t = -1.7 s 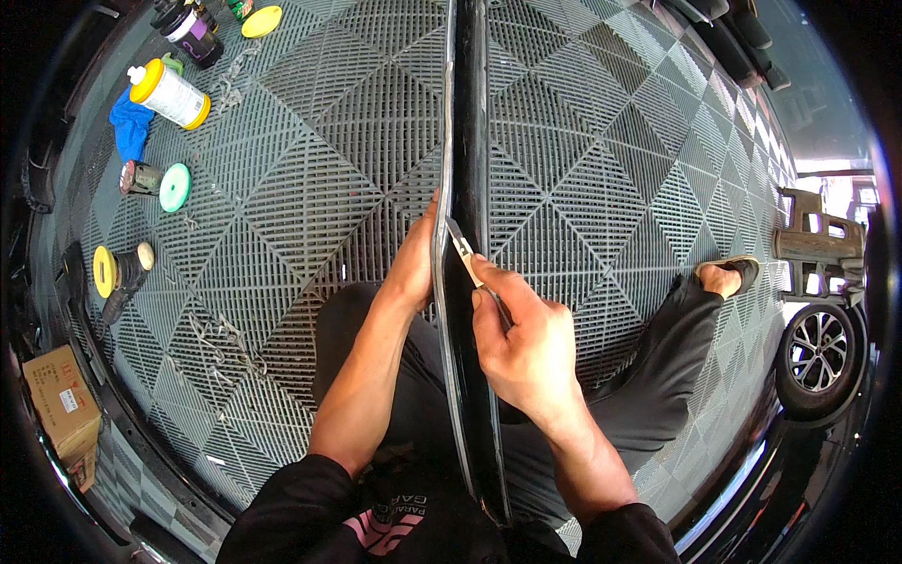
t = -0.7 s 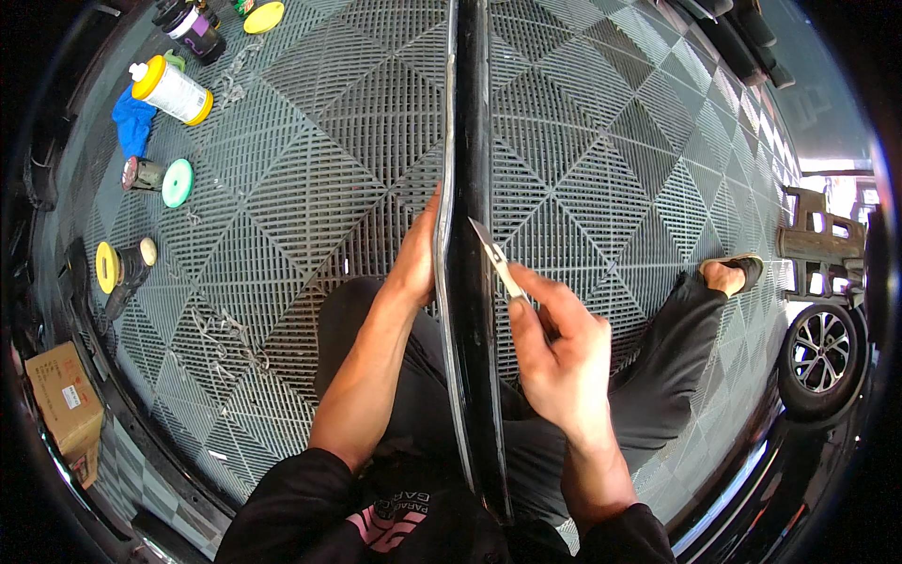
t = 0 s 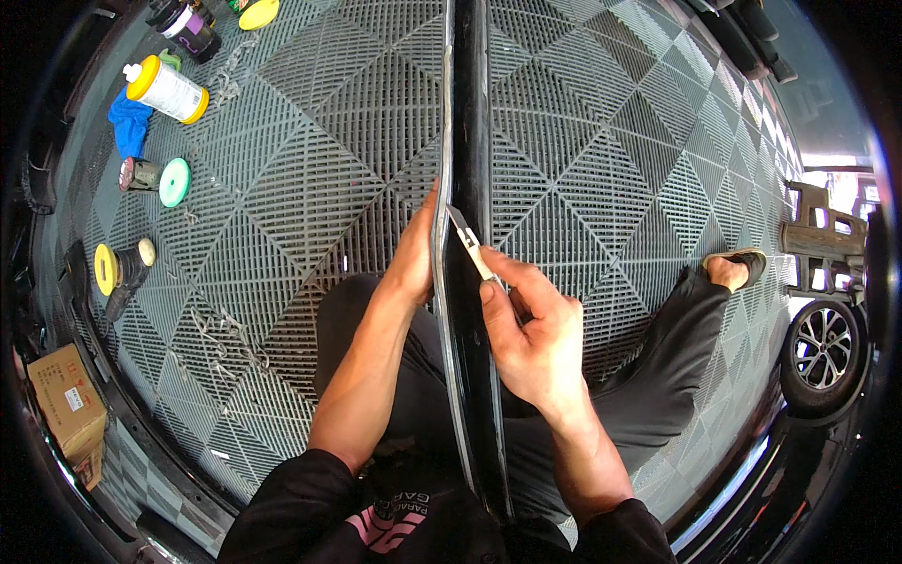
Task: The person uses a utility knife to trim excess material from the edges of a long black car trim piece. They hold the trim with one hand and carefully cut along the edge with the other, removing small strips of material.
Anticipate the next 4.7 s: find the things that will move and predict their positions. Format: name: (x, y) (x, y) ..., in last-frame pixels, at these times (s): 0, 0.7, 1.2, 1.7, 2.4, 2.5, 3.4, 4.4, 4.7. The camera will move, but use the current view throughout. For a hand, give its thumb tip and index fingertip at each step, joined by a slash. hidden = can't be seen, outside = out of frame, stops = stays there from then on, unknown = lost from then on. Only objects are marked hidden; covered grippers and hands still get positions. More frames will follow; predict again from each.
long black car trim piece: (468, 197) (470, 203) (468, 211) (462, 225) (460, 236) (459, 237) (460, 249) (454, 285) (453, 294)
utility knife: (476, 255) (471, 303) (472, 335) (470, 363) (475, 379) (474, 378) (469, 411) (476, 462) (477, 476)
left hand: (429, 184)/(462, 223) (431, 183)/(471, 193) (431, 187)/(470, 200) (426, 192)/(460, 199) (420, 184)/(454, 220) (419, 185)/(451, 221) (424, 186)/(448, 186) (419, 178)/(459, 191) (427, 184)/(460, 210)
right hand: (493, 288)/(492, 254) (487, 336)/(482, 302) (487, 365)/(482, 332) (486, 396)/(481, 362) (486, 406)/(487, 374) (483, 403)/(486, 371) (487, 439)/(480, 413) (489, 489)/(487, 461) (492, 499)/(488, 476)

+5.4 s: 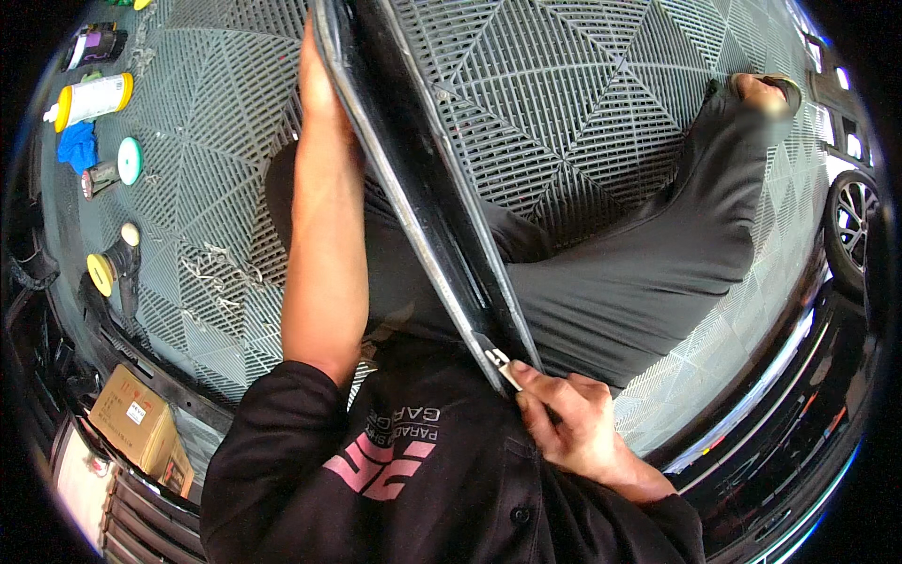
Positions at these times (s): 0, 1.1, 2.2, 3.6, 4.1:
long black car trim piece: (404, 135) (412, 139) (423, 133) (411, 127) (413, 133)
utility knife: (507, 372) (467, 322) (500, 367) (541, 399) (492, 333)
left hand: (318, 17)/(376, 22) (356, 92)/(372, 75) (372, 71)/(363, 37) (337, 43)/(357, 20) (316, 45)/(390, 60)
right hand: (523, 399)/(517, 367) (498, 362)/(485, 328) (530, 400)/(515, 371) (556, 419)/(546, 386) (520, 368)/(507, 331)

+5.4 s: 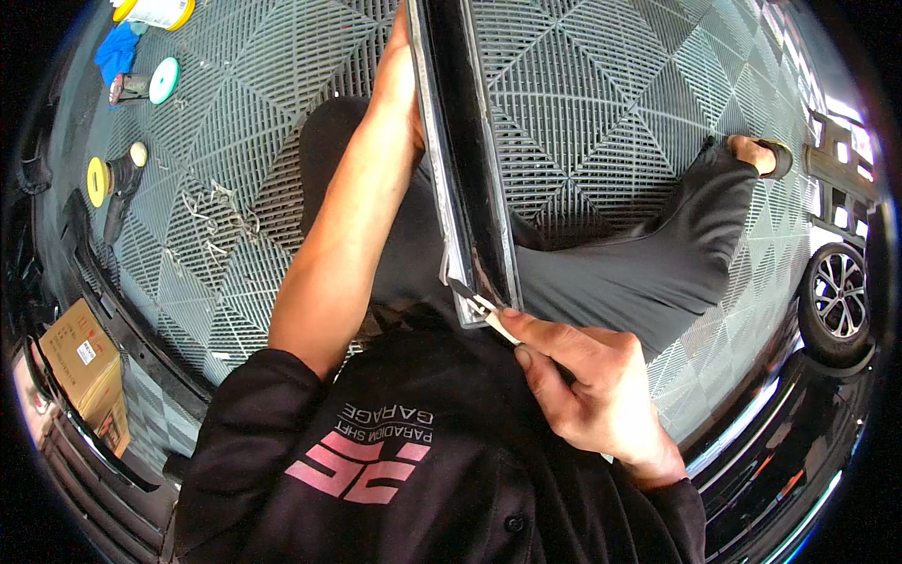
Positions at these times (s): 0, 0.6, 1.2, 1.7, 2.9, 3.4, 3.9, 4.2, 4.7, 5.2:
long black car trim piece: (459, 116) (450, 113) (454, 118) (446, 118) (448, 121) (445, 118) (438, 120) (439, 122) (443, 113) (445, 105)
utility knife: (496, 321) (502, 298) (497, 297) (493, 311) (500, 339) (503, 344) (485, 336) (477, 329) (479, 332) (498, 320)
left hand: (410, 12)/(453, 45) (400, 10)/(452, 43) (403, 8)/(452, 44) (405, 9)/(448, 44) (395, 11)/(434, 59) (405, 21)/(436, 23) (404, 24)/(425, 14) (410, 27)/(424, 10) (416, 29)/(418, 3) (416, 23)/outside
right hand: (533, 358)/(514, 322) (536, 338)/(521, 294) (539, 344)/(519, 302) (537, 359)/(517, 317) (539, 381)/(521, 347) (546, 371)/(516, 327) (543, 363)/(504, 334) (543, 356)/(492, 325) (545, 347)/(492, 324) (527, 334)/(496, 298)

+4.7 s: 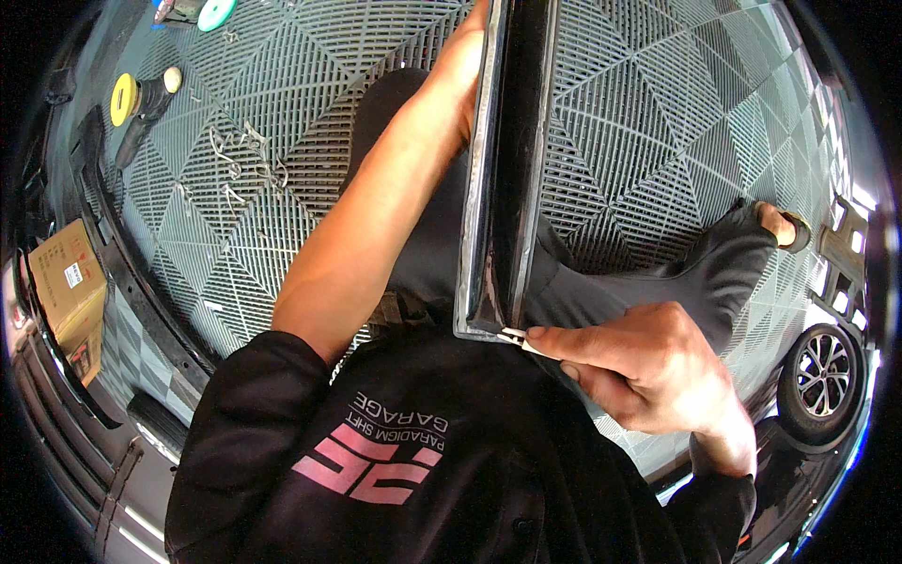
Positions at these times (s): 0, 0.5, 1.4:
utility knife: (527, 344) (551, 336) (533, 334)
left hand: (511, 23)/outside (516, 18)/outside (516, 4)/outside
right hand: (584, 370)/(546, 339) (574, 355)/(555, 315) (555, 339)/(511, 303)

